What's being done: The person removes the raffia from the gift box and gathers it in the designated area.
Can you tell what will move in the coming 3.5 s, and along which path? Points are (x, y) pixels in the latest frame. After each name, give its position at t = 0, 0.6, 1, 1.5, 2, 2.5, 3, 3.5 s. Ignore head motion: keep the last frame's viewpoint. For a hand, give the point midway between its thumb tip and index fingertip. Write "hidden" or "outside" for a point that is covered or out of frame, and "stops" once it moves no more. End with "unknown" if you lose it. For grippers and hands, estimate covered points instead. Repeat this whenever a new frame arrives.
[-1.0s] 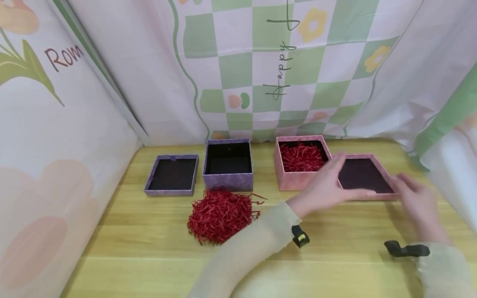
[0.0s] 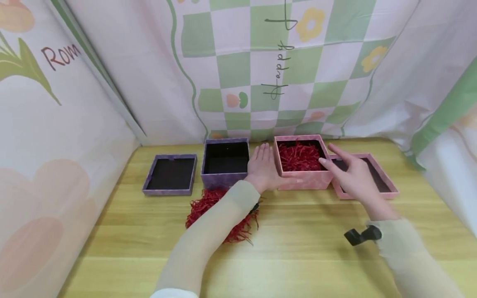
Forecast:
red shredded raffia bunch: (300, 158) (300, 158) (300, 158) (292, 159) (292, 159) (302, 154) (323, 146) (329, 186)
left hand: (294, 161) (300, 154) stops
right hand: (336, 151) (318, 143) (301, 151) (299, 163) (302, 163) (310, 145) (333, 134) (338, 175)

